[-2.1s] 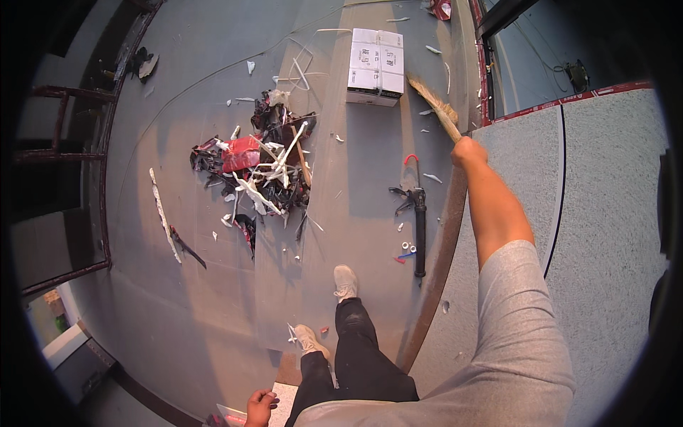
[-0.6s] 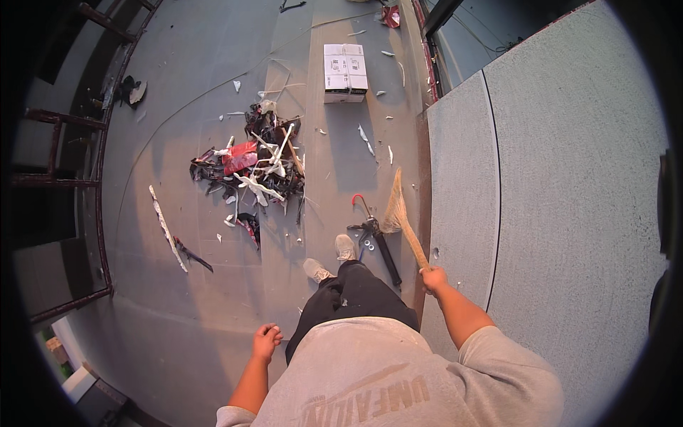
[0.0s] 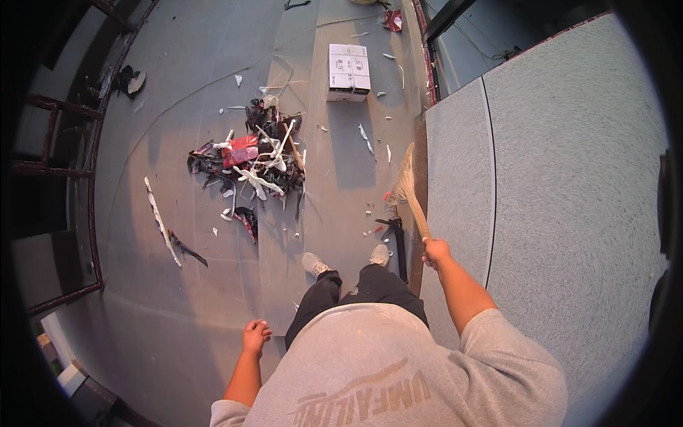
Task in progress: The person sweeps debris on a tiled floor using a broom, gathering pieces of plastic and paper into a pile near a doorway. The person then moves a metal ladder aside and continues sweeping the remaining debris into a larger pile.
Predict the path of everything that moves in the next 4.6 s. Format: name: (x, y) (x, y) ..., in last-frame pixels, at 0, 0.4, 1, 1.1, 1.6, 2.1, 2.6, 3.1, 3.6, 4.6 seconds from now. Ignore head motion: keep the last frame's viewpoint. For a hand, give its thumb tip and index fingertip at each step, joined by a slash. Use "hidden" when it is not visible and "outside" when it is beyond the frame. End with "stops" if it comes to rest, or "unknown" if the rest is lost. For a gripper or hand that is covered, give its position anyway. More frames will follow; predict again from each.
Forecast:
straw hand broom: (411, 197) (399, 210) (417, 169) (423, 154) (361, 147) (331, 172) (259, 224) (252, 174) (196, 140) (207, 105)
pile of plastic and paper debris: (252, 160) (252, 160) (252, 160) (252, 160) (252, 160) (252, 160) (252, 160) (247, 152) (218, 127) (213, 95)
left hand: (264, 323)/(264, 322) (273, 317)/(272, 317) (298, 305)/(295, 303) (299, 306)/(296, 305) (296, 306)/(292, 303) (256, 335)/(256, 334) (253, 305)/(253, 303) (243, 320)/(244, 319) (248, 336)/(251, 335) (224, 283)/(226, 282)
right hand: (425, 238)/(424, 244) (410, 248)/(411, 253) (429, 216)/(432, 210) (429, 197)/(434, 193) (383, 192)/(385, 188) (350, 209)/(349, 209) (315, 234)/(311, 233) (276, 151)/(278, 149) (228, 150)/(231, 146) (238, 106)/(240, 102)

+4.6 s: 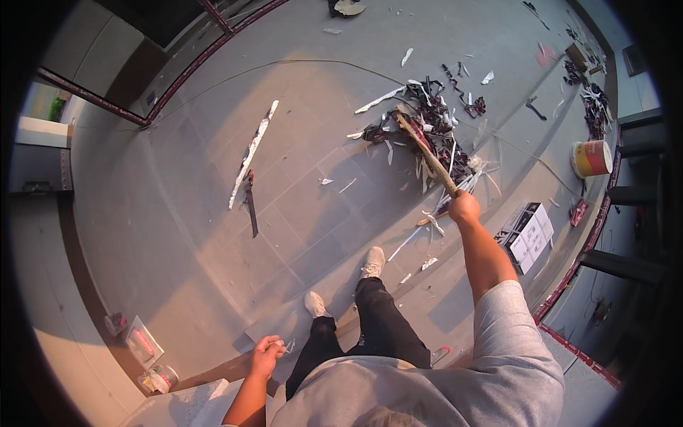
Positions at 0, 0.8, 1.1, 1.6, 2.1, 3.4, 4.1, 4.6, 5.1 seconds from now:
straw hand broom: (427, 155) (263, 348) (255, 366) (264, 375) (283, 349) (329, 418) (310, 395) (350, 294) (292, 362)
pile of plastic and paper debris: (427, 130) (421, 145) stops
left hand: (279, 343)/(279, 339) (314, 390)/(316, 389) (331, 411)/(336, 410) (274, 364)/(277, 360) (311, 343)/(307, 346) (322, 404)/(330, 406) (328, 376)/(327, 381) (366, 262)/(376, 272) (316, 332)/(319, 344)
right hand: (453, 202)/(457, 197) (302, 335)/(303, 329) (278, 358)/(281, 353) (273, 378)/(282, 372) (233, 235)/(236, 235) (181, 262)/(185, 260) (185, 277)/(188, 273) (182, 202)/(185, 197) (170, 237)/(164, 235)

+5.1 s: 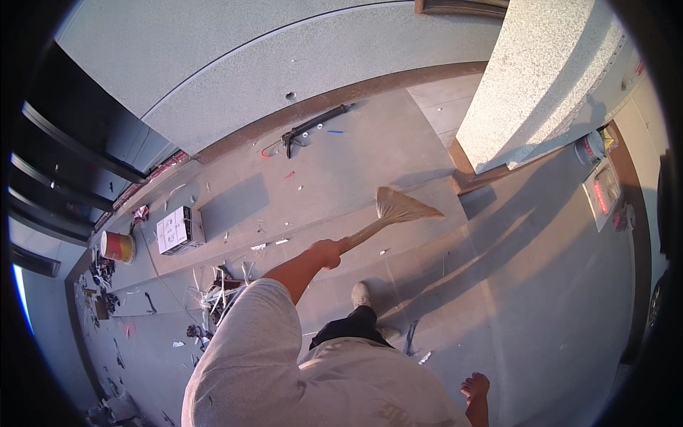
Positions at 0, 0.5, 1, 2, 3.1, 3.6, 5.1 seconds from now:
straw hand broom: (384, 219) (266, 276) (259, 262) (183, 276) (199, 308) (276, 347) (247, 406)
pile of plastic and paper debris: (219, 304) (219, 304) (219, 304) (199, 314) (228, 332) stops
left hand: (336, 259)/(345, 237) (234, 306)/(234, 302) (228, 323)/(225, 307) (173, 316)/(171, 302) (251, 332)/(238, 335) (323, 360)/(325, 360) (351, 385)/(351, 382)
right hand: (472, 376)/(475, 380) (465, 347)/(463, 347) (437, 262)/(438, 263) (403, 255)/(404, 258) (288, 279)/(294, 279) (293, 331)/(298, 327) (239, 380)/(240, 378)

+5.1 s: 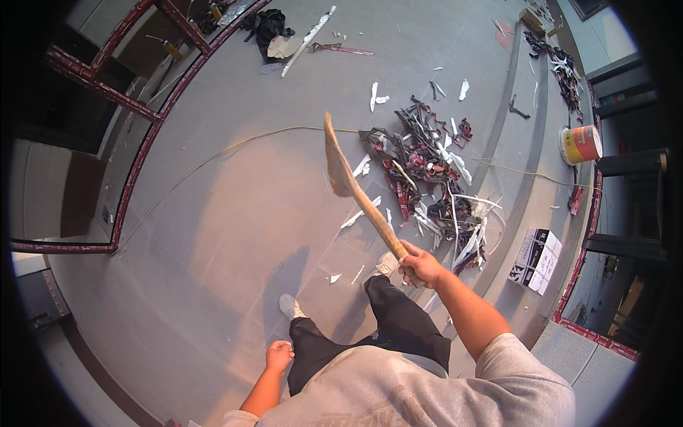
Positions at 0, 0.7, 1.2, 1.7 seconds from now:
straw hand broom: (357, 192) (475, 104) (435, 209) (500, 173)
pile of plastic and paper debris: (427, 171) (427, 171) (427, 171) (500, 140)
left hand: (288, 344)/(290, 344) (365, 261)/(359, 261) (342, 191)/(334, 192) (374, 205)/(367, 207)
right hand: (403, 263)/(400, 243) (482, 161)/(481, 148) (455, 279)/(454, 265) (505, 227)/(505, 216)

